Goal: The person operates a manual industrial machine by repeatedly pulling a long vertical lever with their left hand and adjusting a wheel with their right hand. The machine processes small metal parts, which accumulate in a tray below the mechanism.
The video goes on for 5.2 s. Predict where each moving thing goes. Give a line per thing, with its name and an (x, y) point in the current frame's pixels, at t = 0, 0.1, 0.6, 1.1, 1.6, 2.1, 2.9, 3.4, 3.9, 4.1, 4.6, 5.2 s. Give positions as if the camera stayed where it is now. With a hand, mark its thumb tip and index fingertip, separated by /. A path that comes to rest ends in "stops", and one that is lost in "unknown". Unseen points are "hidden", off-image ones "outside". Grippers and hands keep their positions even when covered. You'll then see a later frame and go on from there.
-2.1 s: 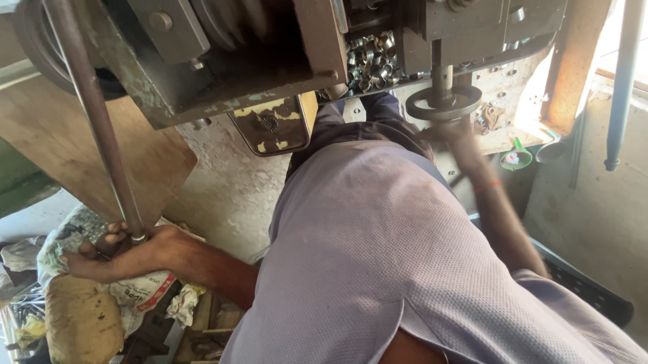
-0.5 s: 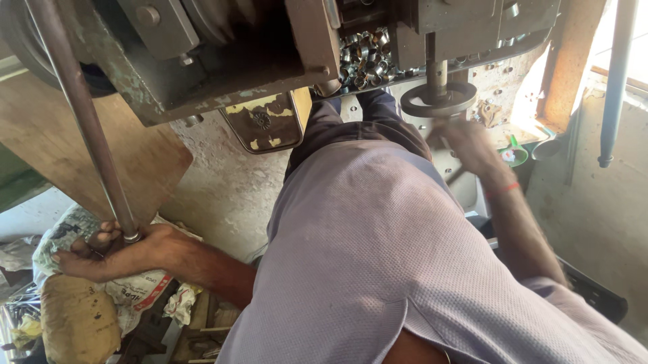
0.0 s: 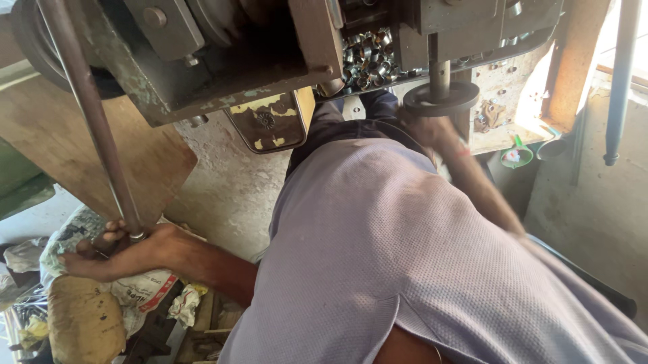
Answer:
left hand: (63, 264)/(86, 245) (60, 264)/(83, 245) (65, 261)/(87, 246) (64, 263)/(89, 246) (65, 261)/(91, 247) (73, 265)/(98, 247) (67, 266)/(95, 251) (68, 265)/(92, 249) (65, 263)/(91, 248) (69, 260)/(90, 244) (68, 262)/(93, 247) (73, 265)/(98, 250)
right hand: (408, 113)/(409, 106) (417, 122)/(412, 126) (465, 98)/(440, 110) (507, 83)/(464, 109) (456, 108)/(451, 100) (430, 108)/(434, 104) (492, 97)/(455, 100) (499, 92)/(462, 117) (460, 118)/(446, 118) (413, 120)/(416, 118) (440, 124)/(435, 127) (503, 92)/(465, 106)

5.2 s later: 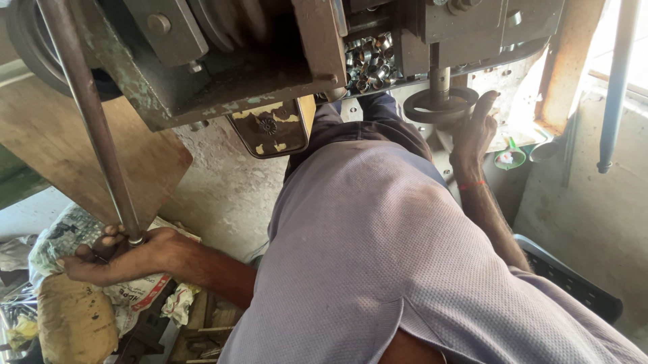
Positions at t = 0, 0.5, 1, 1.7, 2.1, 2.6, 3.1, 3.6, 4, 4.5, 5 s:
right hand: (499, 94)/(460, 107) (501, 93)/(470, 118) (457, 120)/(446, 125) (434, 130)/(432, 122) (423, 120)/(421, 127) (503, 94)/(468, 124) (422, 119)/(419, 112) (427, 108)/(421, 101) (444, 123)/(436, 119) (485, 100)/(449, 109) (503, 86)/(467, 120)

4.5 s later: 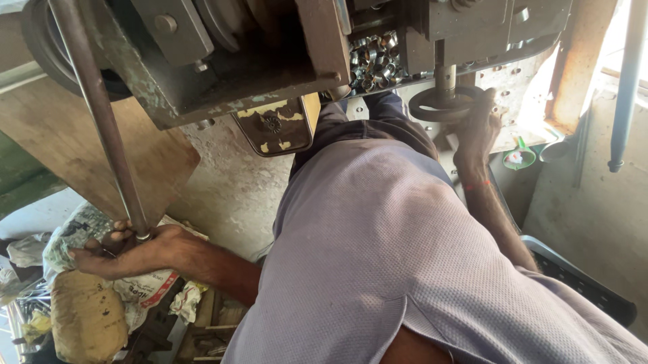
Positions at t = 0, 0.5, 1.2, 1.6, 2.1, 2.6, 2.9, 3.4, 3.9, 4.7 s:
right hand: (493, 99)/(456, 109) (512, 85)/(475, 119) (419, 128)/(416, 137) (418, 117)/(420, 105) (434, 114)/(422, 126) (513, 90)/(473, 120) (478, 108)/(450, 117) (447, 132)/(434, 141) (410, 119)/(414, 117) (507, 89)/(464, 94)

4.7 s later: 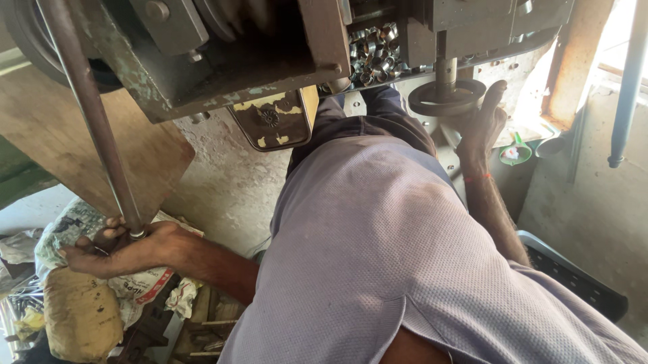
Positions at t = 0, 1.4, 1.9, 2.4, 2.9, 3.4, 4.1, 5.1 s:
right hand: (507, 85)/(463, 90) (417, 114)/(417, 101) (437, 107)/(427, 118) (514, 87)/(476, 119) (426, 98)/(427, 100) (434, 101)/(434, 93) (421, 118)/(413, 124) (412, 106)/(416, 105)

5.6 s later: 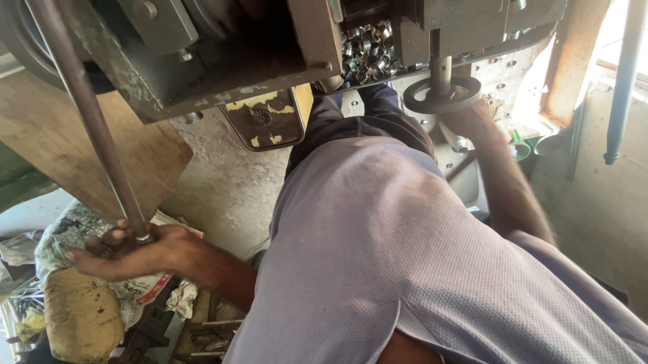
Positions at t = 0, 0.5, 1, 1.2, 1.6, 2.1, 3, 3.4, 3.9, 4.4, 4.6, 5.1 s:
left hand: (72, 259)/(90, 242) (62, 261)/(84, 244) (60, 261)/(87, 246) (59, 261)/(85, 246) (65, 263)/(87, 246) (60, 261)/(84, 241) (63, 262)/(81, 242) (65, 260)/(85, 243) (67, 258)/(86, 242) (71, 257)/(88, 238) (72, 256)/(91, 241) (62, 261)/(83, 243)
right hand: (428, 105)/(421, 96) (439, 108)/(447, 90) (501, 87)/(458, 103) (508, 85)/(465, 112) (421, 112)/(420, 120) (411, 125)/(408, 121) (421, 109)/(426, 119) (508, 84)/(470, 116) (420, 108)/(419, 112) (416, 117)/(417, 107) (437, 101)/(422, 90) (420, 115)/(421, 103)

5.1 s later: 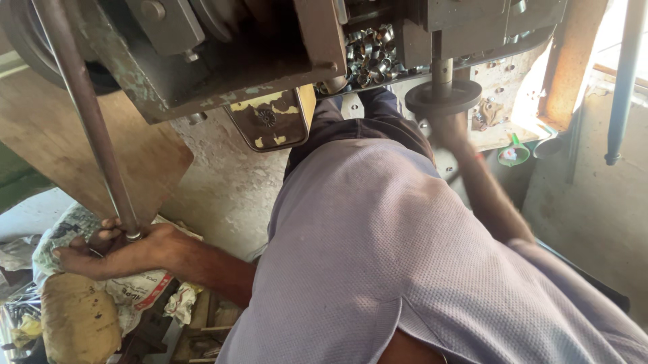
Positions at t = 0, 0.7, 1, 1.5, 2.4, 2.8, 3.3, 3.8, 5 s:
right hand: (417, 118)/(419, 105) (507, 84)/(471, 120) (426, 111)/(422, 134) (408, 121)/(409, 113) (423, 130)/(436, 121) (507, 87)/(472, 123) (409, 108)/(412, 116) (422, 117)/(412, 102) (507, 81)/(468, 112)

